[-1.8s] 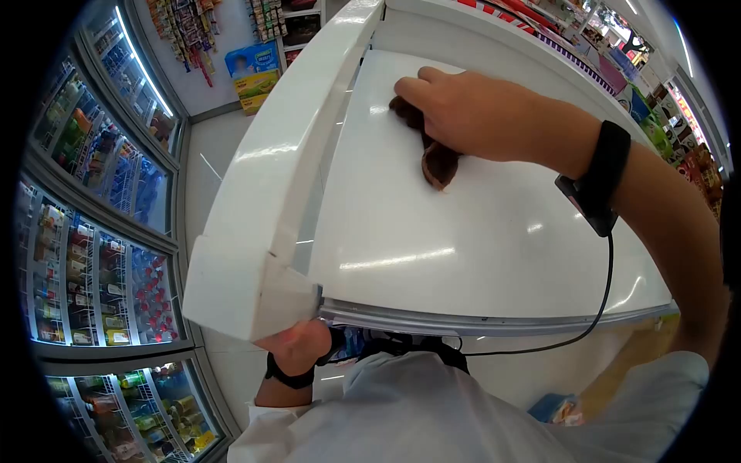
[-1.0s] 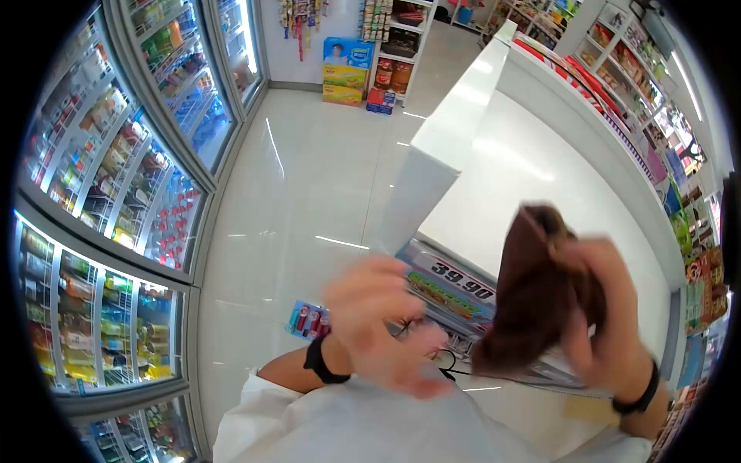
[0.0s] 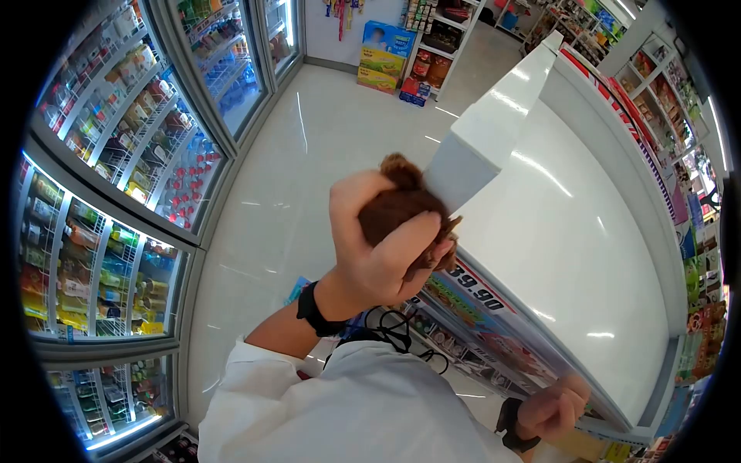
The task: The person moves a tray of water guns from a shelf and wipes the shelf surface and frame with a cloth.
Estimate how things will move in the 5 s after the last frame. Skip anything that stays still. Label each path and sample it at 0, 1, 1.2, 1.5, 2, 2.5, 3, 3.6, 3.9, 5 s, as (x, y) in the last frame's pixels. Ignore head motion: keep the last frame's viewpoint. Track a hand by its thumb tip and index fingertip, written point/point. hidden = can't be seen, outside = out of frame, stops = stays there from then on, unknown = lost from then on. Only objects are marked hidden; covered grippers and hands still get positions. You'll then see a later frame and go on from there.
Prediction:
brown cleaning cloth: (404, 216) (400, 205) (428, 160) (399, 202) (405, 197) (479, 140) (522, 93) (527, 75) (529, 69) (565, 31)
left hand: (444, 223)/(442, 198) (428, 232)/(410, 182) (456, 189)/(432, 105) (425, 211)/(407, 153) (433, 205)/(409, 149) (520, 144)/(512, 100) (545, 91)/(516, 69) (555, 81)/(529, 59) (561, 75)/(536, 56) (581, 19)/(572, 3)
right hand: (557, 403)/(570, 397) (615, 373)/(620, 364) (613, 374)/(618, 365) (606, 379)/(613, 371) (602, 382)/(608, 374) (599, 386)/(608, 380) (600, 389)/(604, 383) (596, 398)/(613, 386) (594, 386)/(594, 385) (587, 386)/(599, 380)

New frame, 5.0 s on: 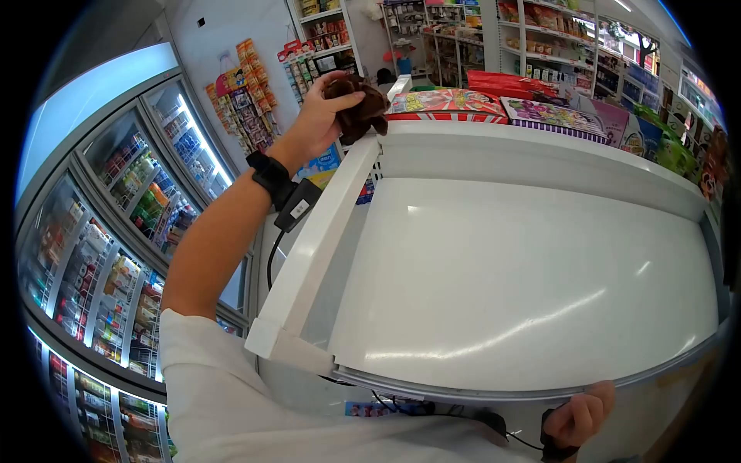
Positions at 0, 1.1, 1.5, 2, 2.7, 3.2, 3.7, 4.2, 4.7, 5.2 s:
brown cleaning cloth: (360, 108) (364, 143) (352, 171) (308, 242) (251, 250) (336, 142) (345, 141) (321, 174) (282, 242) (250, 313)
left hand: (358, 84)/(350, 71) (368, 151)/(366, 134) (346, 182)/(352, 157) (300, 255)/(316, 228) (219, 238)/(251, 214) (328, 128)/(338, 122) (342, 133)/(359, 141) (317, 167)/(335, 170) (277, 244)/(290, 226) (228, 307)/(258, 285)

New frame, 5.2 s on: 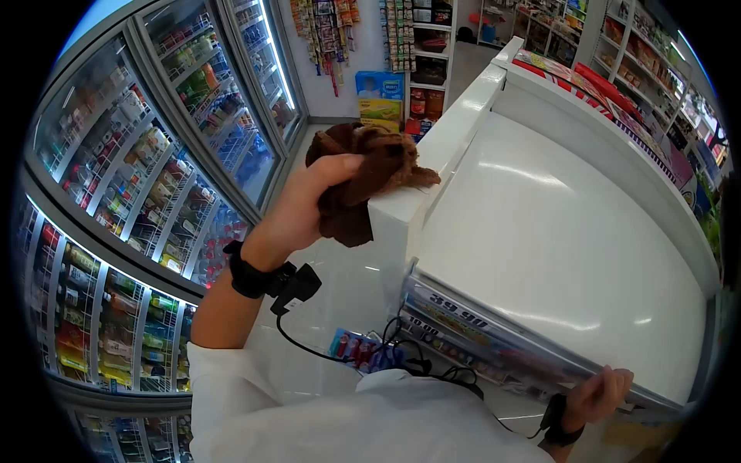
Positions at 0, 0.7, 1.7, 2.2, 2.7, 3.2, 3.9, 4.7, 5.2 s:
brown cleaning cloth: (366, 174) (451, 260) (503, 150) (508, 117) (514, 118) (483, 201) (458, 138) (496, 83) (506, 65)
left hand: (344, 156)/(385, 147) (461, 272)/(465, 204) (477, 139)/(524, 138) (490, 96)/(525, 102) (498, 102)/(525, 100) (452, 196)/(478, 172) (496, 149)/(453, 121) (520, 93)/(500, 75) (522, 71)/(512, 59)
right hand: (604, 373)/(610, 364) (597, 391)/(598, 390) (611, 423)/(611, 429) (616, 423)/(614, 427) (618, 423)/(616, 425) (606, 425)/(610, 427) (592, 421)/(597, 422) (593, 393)/(600, 386) (591, 387)/(596, 380)

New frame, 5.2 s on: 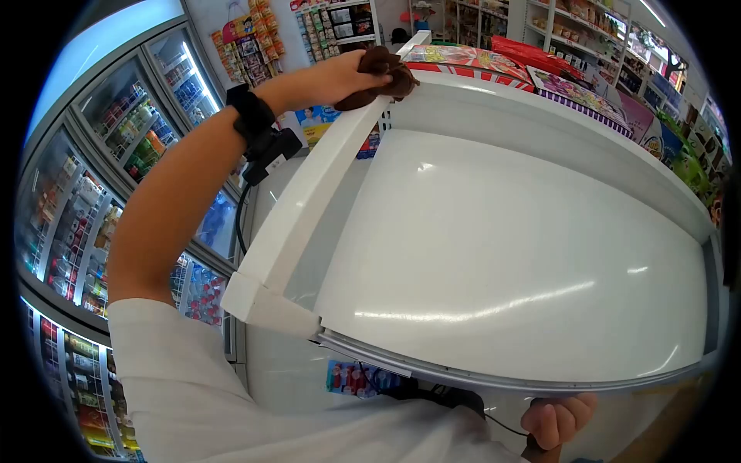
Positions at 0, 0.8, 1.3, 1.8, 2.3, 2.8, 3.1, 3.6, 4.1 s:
brown cleaning cloth: (382, 78) (325, 115) (271, 190) (241, 229) (259, 227) (265, 223) (274, 222) (277, 188) (287, 212)
left hand: (396, 79)/(392, 66) (333, 107)/(358, 121) (274, 203)/(296, 188) (221, 230)/(274, 200) (274, 277)/(303, 218) (258, 273)/(287, 217) (280, 278)/(294, 221) (291, 214)/(301, 164) (306, 254)/(311, 199)

